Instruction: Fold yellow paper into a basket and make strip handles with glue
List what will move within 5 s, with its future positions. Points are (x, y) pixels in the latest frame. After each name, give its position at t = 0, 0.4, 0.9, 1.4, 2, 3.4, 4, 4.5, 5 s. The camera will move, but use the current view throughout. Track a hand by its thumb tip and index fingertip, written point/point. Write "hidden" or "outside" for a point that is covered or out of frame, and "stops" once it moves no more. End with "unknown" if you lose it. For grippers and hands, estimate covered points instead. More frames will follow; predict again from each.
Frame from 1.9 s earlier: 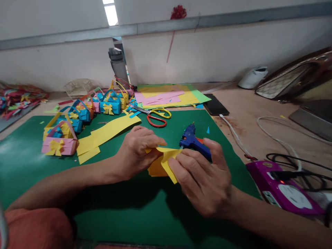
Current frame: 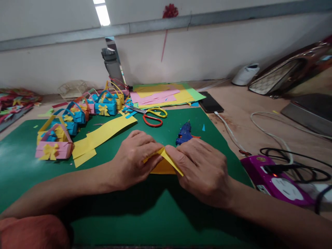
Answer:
left hand: (160, 152)/(163, 153) (160, 152)/(164, 152) (156, 143)/(163, 146) (157, 142)/(166, 135) (163, 149)/(164, 147) (162, 147)/(163, 148) (163, 150)/(162, 150) (163, 151)/(160, 153) (166, 155)/(169, 155)
right hand: (180, 157)/(166, 151) (173, 158)/(167, 154) (173, 147)/(170, 146) (172, 148)/(171, 153) (173, 148)/(171, 153) (174, 152)/(170, 155) (179, 151)/(169, 156) (175, 148)/(172, 154) (170, 150)/(173, 156)

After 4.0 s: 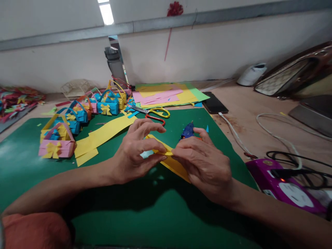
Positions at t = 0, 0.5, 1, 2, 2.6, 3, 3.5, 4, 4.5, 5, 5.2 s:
folded yellow paper basket: (169, 160) (170, 160) (173, 165) (173, 163) (172, 162) (171, 161) (170, 161) (172, 162) (169, 166) stops
left hand: (166, 151)/(165, 151) (166, 152)/(163, 154) (169, 157)/(172, 157) (169, 156)/(166, 160) (169, 156)/(164, 164) (169, 155)/(168, 149) (167, 152)/(165, 156) (170, 156)/(171, 159) (164, 150)/(165, 157) (163, 151)/(163, 158) (163, 150)/(164, 155)
right hand: (183, 153)/(172, 158) (178, 150)/(175, 156) (173, 151)/(176, 158) (175, 153)/(175, 161) (178, 153)/(176, 163) (176, 152)/(175, 160) (175, 151)/(176, 159) (171, 153)/(170, 158) (176, 150)/(173, 158) stops

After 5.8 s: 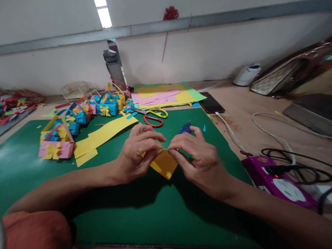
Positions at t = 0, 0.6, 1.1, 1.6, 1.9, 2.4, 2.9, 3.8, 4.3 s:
folded yellow paper basket: (164, 163) (164, 157) (166, 158) (168, 148) (164, 141) (147, 125) stops
blue hot glue gun: (186, 129) (186, 129) (186, 129) (186, 129) (188, 137) hidden hidden (202, 147) (202, 148)
left hand: (161, 148)/(163, 153) (156, 141)/(156, 138) (161, 149)/(158, 149) (161, 148)/(160, 152) (160, 144)/(157, 148) (147, 142)/(147, 143) (152, 143)/(151, 142) stops
right hand: (171, 147)/(171, 154) (178, 142)/(179, 150) (176, 143)/(175, 150) (194, 130)/(194, 129) (195, 147)/(192, 135) unknown

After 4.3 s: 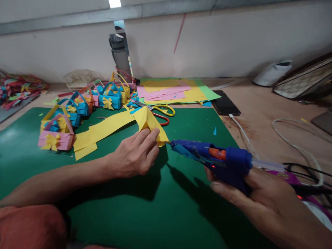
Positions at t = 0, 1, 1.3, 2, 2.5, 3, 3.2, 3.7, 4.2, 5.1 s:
folded yellow paper basket: (151, 125) (152, 125) (155, 129) (168, 161) (171, 163) (175, 166) (174, 167) (176, 171) (177, 172) (175, 168)
blue hot glue gun: (218, 159) (224, 164) (223, 142) (206, 153) (203, 141) stops
left hand: (157, 147)/(155, 146) (156, 145)/(154, 144) (154, 144)/(154, 146) (166, 157)/(158, 161) (168, 158)/(160, 162) (170, 160)/(169, 152) (170, 164)/(171, 161) (173, 166)/(171, 168) (172, 167)/(171, 169) (173, 164)/(167, 166)
right hand: (209, 172)/(220, 186) (214, 181)/(214, 186) (220, 152)/(219, 128) (189, 162)/(188, 154) (175, 158)/(175, 161) (173, 162)/(172, 166) (173, 164)/(172, 167) (175, 164)/(173, 170) (175, 165)/(177, 169) (181, 162)/(182, 168)

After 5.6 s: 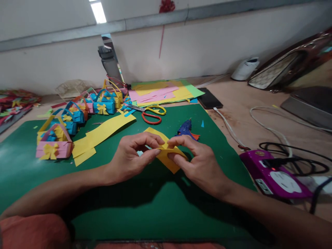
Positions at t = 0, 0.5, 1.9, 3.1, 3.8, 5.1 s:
folded yellow paper basket: (167, 151) (168, 148) (156, 159) stops
blue hot glue gun: (186, 130) (186, 130) (177, 134) (186, 131) (163, 131) (161, 137)
left hand: (162, 150)/(158, 154) (144, 127)/(140, 111) (137, 155)/(142, 152) (141, 156)/(145, 155) (140, 159)/(142, 159) (140, 158)/(141, 160)
right hand: (172, 151)/(169, 147) (178, 136)/(180, 124) (181, 147)/(178, 134) (182, 146)/(188, 145) (167, 146)/(172, 146) (167, 150)/(172, 150)

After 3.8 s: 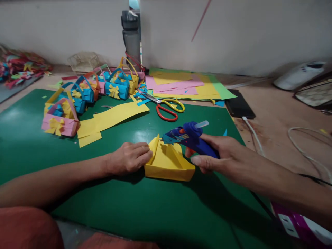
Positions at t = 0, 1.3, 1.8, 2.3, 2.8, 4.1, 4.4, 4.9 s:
blue hot glue gun: (189, 138) (186, 143) (182, 136) (222, 127) (238, 151) (233, 154) (233, 155) (234, 157)
left hand: (148, 158)/(150, 158) (148, 157)/(148, 158) (148, 157)/(148, 157) (147, 150)/(149, 148) (149, 151)/(156, 149) (150, 156)/(164, 140) (147, 156)/(162, 142) (148, 151)/(159, 148)
right hand: (187, 155)/(191, 155) (184, 159)/(190, 159) (181, 151)/(185, 151) (206, 147)/(209, 140) (224, 162)/(212, 151) (219, 162)/(212, 154) (219, 163)/(212, 154) (219, 165)/(212, 154)

